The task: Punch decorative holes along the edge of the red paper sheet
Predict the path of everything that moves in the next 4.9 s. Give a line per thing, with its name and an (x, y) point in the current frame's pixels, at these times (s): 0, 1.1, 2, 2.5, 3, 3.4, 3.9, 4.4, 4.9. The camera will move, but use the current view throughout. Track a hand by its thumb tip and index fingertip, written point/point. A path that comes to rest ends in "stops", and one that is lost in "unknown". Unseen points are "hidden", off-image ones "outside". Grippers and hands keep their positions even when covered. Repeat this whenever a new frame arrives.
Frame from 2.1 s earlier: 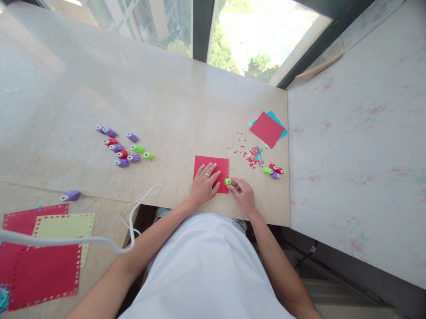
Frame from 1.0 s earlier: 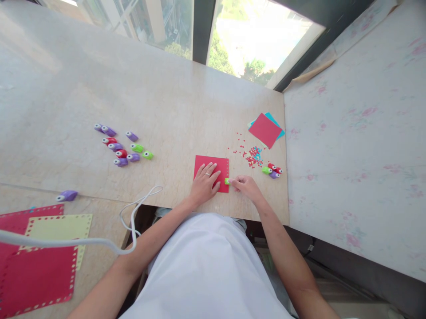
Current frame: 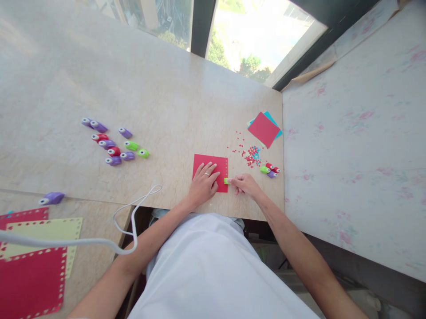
green craft punch: (226, 181) (227, 180) (247, 169) (250, 162) (240, 158) (201, 144) (176, 141) (136, 139) (136, 139)
right hand: (227, 180)/(235, 187) (226, 185)/(226, 176) (252, 169)/(248, 175) (250, 163)/(247, 168) (240, 159)/(238, 160) (200, 144)/(201, 147) (173, 144)/(175, 142) (172, 147)/(170, 143) (230, 153)/(227, 151)

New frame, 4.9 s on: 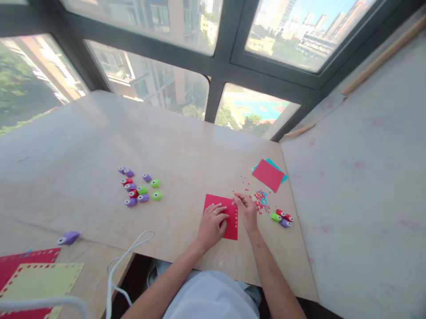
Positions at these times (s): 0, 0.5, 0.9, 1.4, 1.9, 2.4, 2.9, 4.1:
green craft punch: (276, 217) (276, 217) (275, 216) (275, 227) (254, 227) (245, 225) stops
left hand: (224, 220)/(230, 218) (224, 219)/(229, 218) (224, 220)/(229, 219) (224, 221)/(229, 220) (224, 221)/(229, 220) (225, 221)/(229, 219) (233, 238)/(234, 215) (234, 231)/(233, 216)
right hand: (236, 197)/(234, 195) (273, 221)/(280, 214) (275, 219)/(276, 212) (268, 223)/(267, 221) (248, 227)/(253, 224) (244, 229)/(242, 213) (246, 227)/(243, 219) (246, 228)/(242, 220)

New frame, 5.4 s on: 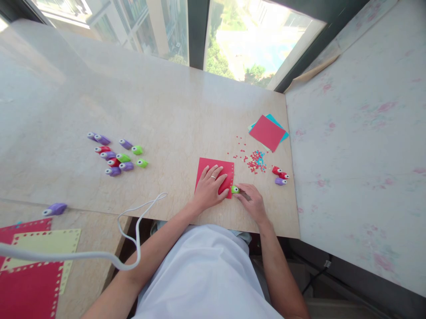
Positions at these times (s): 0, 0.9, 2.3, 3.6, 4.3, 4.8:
right hand: (236, 194)/(235, 187) (235, 195)/(232, 186) (234, 189)/(238, 193) (233, 188)/(241, 197) (235, 187)/(239, 194) (235, 189)/(238, 184)

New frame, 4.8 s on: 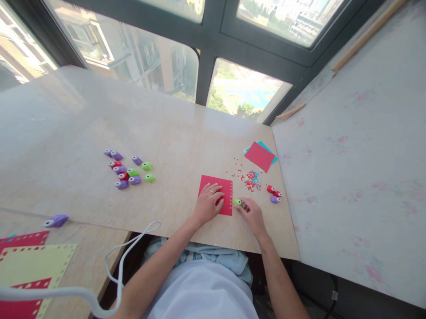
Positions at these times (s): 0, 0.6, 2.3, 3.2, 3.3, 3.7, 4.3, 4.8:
green craft punch: (237, 202) (254, 196) (198, 161) (152, 165) stops
purple craft punch: (275, 199) (275, 199) (275, 199) (275, 199) (275, 199) (274, 199) (266, 201) (257, 201)
left hand: (222, 200)/(225, 196) (221, 201)/(224, 198) (221, 203)/(224, 198) (219, 200)/(223, 199) (219, 200)/(223, 200) (218, 199)/(221, 198) (219, 199)/(221, 198) (222, 209)/(225, 199)
right hand: (235, 205)/(237, 201) (255, 197)/(252, 196) (194, 165)/(193, 160) (233, 181)/(233, 179) (245, 186)/(244, 184) (268, 200)/(276, 195) (269, 199)/(269, 198) (259, 200)/(258, 197)

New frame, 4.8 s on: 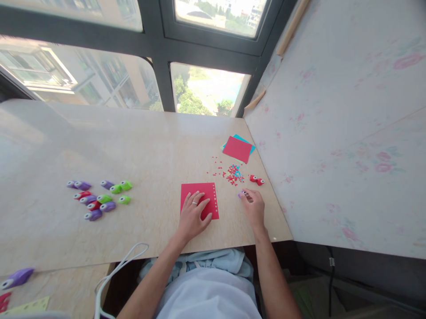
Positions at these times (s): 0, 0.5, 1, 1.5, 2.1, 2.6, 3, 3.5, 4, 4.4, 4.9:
purple craft punch: (242, 194) (230, 196) (227, 199) (227, 203) (223, 208) (220, 205) (219, 203) (220, 203) (218, 209) stops
left hand: (209, 212)/(210, 201) (207, 220)/(211, 203) (207, 220)/(210, 203) (210, 220)/(209, 200) (211, 214)/(208, 198) (209, 211)/(207, 196) stops
right hand: (243, 193)/(242, 190) (230, 198)/(229, 190) (228, 203)/(227, 195) (228, 206)/(227, 199) (225, 209)/(221, 205) (222, 208)/(218, 202) (223, 204)/(217, 200) (222, 205)/(218, 201) (220, 212)/(216, 205) stops

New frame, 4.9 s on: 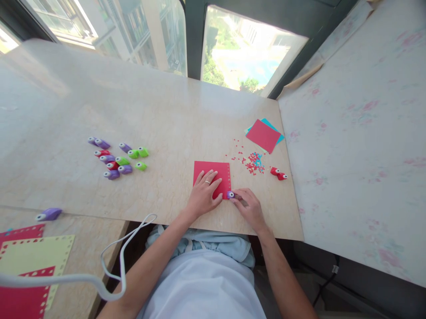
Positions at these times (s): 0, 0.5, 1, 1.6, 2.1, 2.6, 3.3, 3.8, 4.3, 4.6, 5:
purple craft punch: (231, 194) (230, 195) (230, 194) (229, 193) (237, 175) (249, 168) (244, 184) (224, 166) (164, 179) (154, 167) (154, 167)
left hand: (221, 193)/(222, 181) (221, 193)/(222, 181) (220, 193)/(222, 181) (219, 192)/(221, 182) (216, 192)/(218, 182) (215, 195)/(215, 181) (210, 183)/(213, 170) (206, 182)/(206, 170) (210, 187)/(210, 172) (211, 185)/(211, 173) (208, 184)/(209, 172)
right hand: (233, 198)/(232, 192) (232, 194)/(237, 201) (230, 195)/(238, 201) (230, 193)/(238, 198) (236, 182)/(242, 169) (250, 165)/(247, 169) (248, 183)/(245, 183) (222, 165)/(224, 165) (167, 183)/(162, 180) (159, 168)/(154, 158) (213, 165)/(210, 158)

